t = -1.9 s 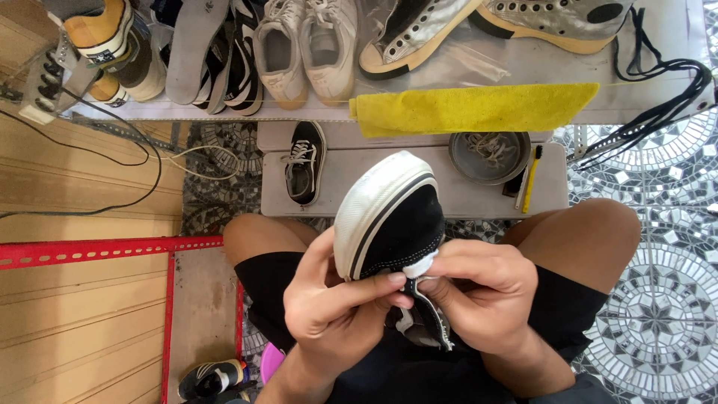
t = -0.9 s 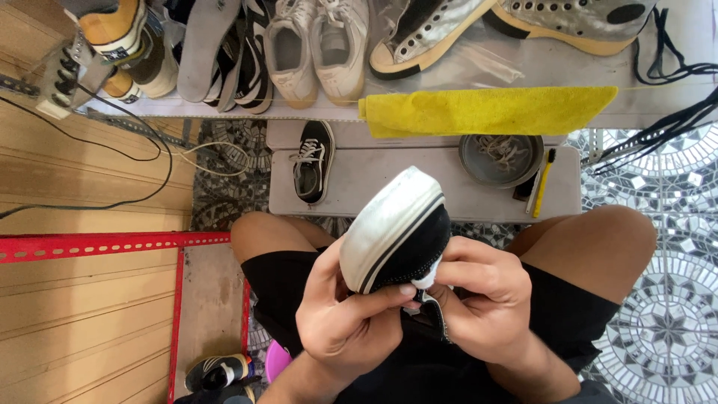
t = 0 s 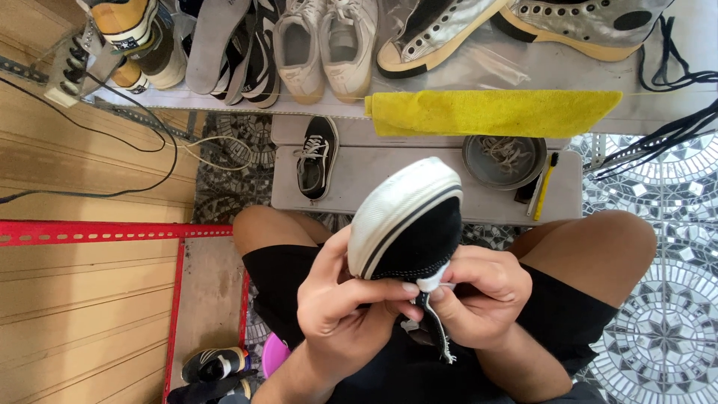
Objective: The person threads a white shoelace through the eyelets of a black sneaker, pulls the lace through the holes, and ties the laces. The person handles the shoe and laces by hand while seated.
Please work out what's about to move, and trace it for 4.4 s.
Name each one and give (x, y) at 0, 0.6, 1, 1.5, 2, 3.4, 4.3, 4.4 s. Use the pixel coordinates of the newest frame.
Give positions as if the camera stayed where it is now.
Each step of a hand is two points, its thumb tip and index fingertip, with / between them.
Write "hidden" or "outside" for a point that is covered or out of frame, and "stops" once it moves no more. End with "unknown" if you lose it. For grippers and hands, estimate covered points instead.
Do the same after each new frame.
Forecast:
black sneaker with white sole: (412, 233) (417, 242) (440, 251) (454, 252) (454, 236) (456, 231) (384, 203) (386, 199)
white shoelace: (431, 281) (437, 291) (454, 308) (463, 308) (460, 289) (464, 286) (390, 231) (396, 229)
left hand: (416, 285)/(411, 288) (416, 298)/(418, 299) (436, 313)/(439, 312) (434, 302)/(446, 311) (443, 293)/(440, 292) (441, 286)/(445, 291) (345, 236)/(362, 243) (349, 234)/(365, 243)
right hand: (432, 287)/(434, 278) (436, 300)/(427, 296) (451, 317)/(446, 311) (457, 321)/(450, 314) (451, 305)/(451, 300) (456, 301)/(455, 307) (387, 254)/(395, 251) (393, 250)/(400, 250)

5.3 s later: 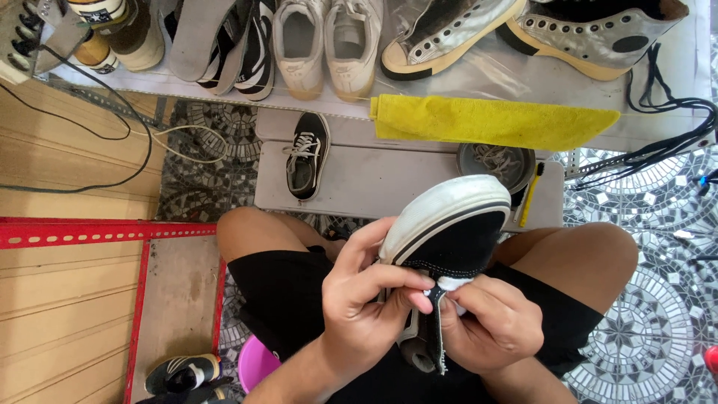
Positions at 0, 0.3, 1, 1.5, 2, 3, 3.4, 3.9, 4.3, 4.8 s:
black sneaker with white sole: (447, 242) (435, 223) (466, 231) (471, 233) (464, 230) (468, 234) (474, 232) (475, 196) (470, 190) (478, 219)
white shoelace: (451, 284) (444, 263) (477, 272) (473, 276) (466, 275) (468, 271) (473, 268) (472, 230) (474, 230) (481, 267)
left hand: (424, 281)/(429, 286) (418, 265)/(422, 270) (434, 324)/(444, 275) (425, 295)/(417, 299) (423, 292)/(417, 304) (437, 300)/(426, 310) (442, 296)/(432, 311) (440, 247)/(434, 256) (447, 251)/(442, 246) (455, 282)/(463, 288)
right hand: (438, 292)/(449, 292) (435, 282)/(437, 273) (468, 272)/(470, 283) (458, 279)/(470, 292) (454, 280)/(471, 284) (464, 264)/(469, 277) (469, 260)/(478, 274) (468, 236)/(473, 232) (472, 236)/(480, 238) (478, 276)/(485, 269)

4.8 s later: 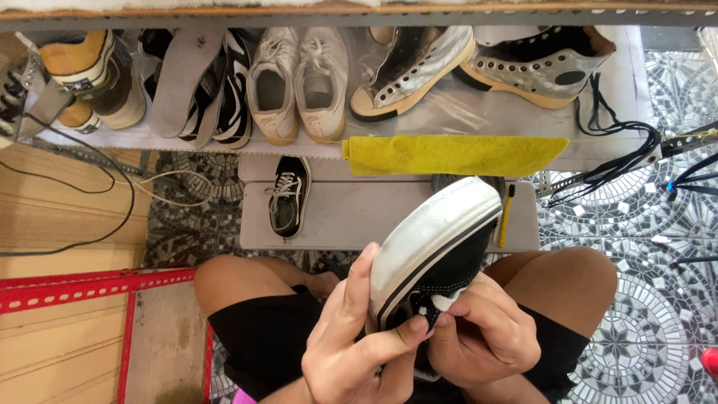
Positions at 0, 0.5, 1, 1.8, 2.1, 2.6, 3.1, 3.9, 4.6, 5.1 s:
black sneaker with white sole: (434, 256) (437, 271) (436, 272) (419, 256) (435, 259) (426, 258) (441, 280) (479, 305) (460, 297) (440, 275)
white shoelace: (443, 301) (445, 317) (440, 318) (430, 290) (445, 296) (432, 295) (440, 320) (463, 351) (461, 353) (435, 319)
left hand: (417, 320)/(423, 325) (411, 336)/(422, 335) (400, 340)/(411, 335) (400, 320)/(400, 313) (413, 326)/(416, 326) (410, 324)/(407, 325) (403, 352)/(422, 346) outside (434, 374)/(461, 388) (382, 320)/(416, 345)
right hand: (440, 310)/(448, 302) (438, 332)/(441, 316) (434, 332)/(441, 327) (419, 316)/(420, 324) (445, 313)/(443, 316) (433, 315)/(427, 313) (431, 326)/(423, 328) (472, 382)/(472, 381) (455, 370)/(446, 353) (444, 326)/(447, 347)

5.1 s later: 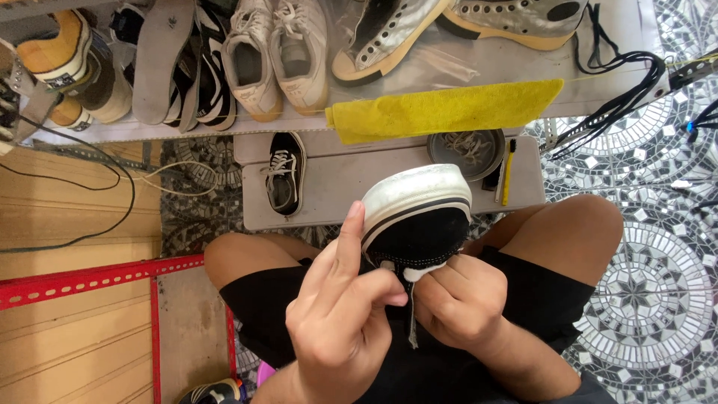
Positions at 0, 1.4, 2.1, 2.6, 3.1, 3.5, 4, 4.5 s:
black sneaker with white sole: (416, 227) (406, 195) (381, 205) stops
white shoelace: (417, 273) (404, 212) (373, 191) stops
left hand: (354, 273)/(391, 296) (377, 206)/(389, 216) (362, 193)/(364, 194) (365, 195)/(362, 191) (369, 193)/(368, 192) (374, 195)/(372, 195) (372, 196)/(370, 197) (366, 191)/(366, 192)
right hand: (425, 277)/(432, 299) (404, 219)/(401, 226) (374, 192)/(374, 192) (375, 195)/(376, 195) (376, 193)/(378, 194) (376, 192)/(377, 195) stops

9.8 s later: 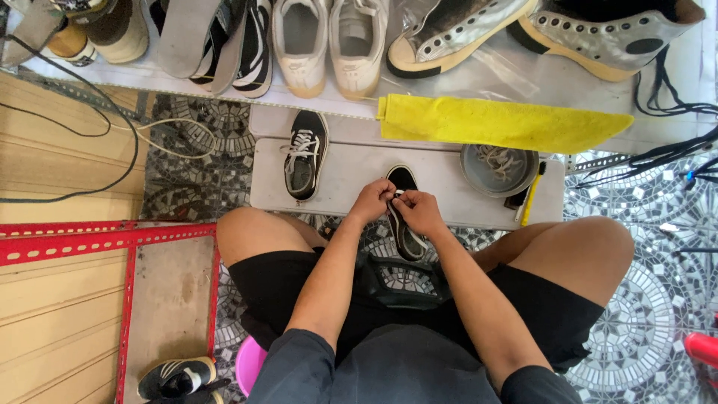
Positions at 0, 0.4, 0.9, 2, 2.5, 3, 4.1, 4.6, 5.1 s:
left hand: (391, 190)/(392, 198) (392, 190)/(391, 196) (390, 193)/(390, 195) (405, 210)/(391, 193) (395, 213)/(390, 197) (394, 210)/(389, 198) (389, 197)/(388, 195) (386, 196)/(385, 194) (395, 198)/(388, 194)
right hand: (396, 202)/(397, 207) (408, 201)/(406, 196) (403, 200)/(403, 196) (397, 197)/(397, 196) (396, 200)/(398, 197) (394, 198)/(397, 205) (397, 200)/(396, 197) (398, 201)/(400, 200) (396, 195)/(398, 194)

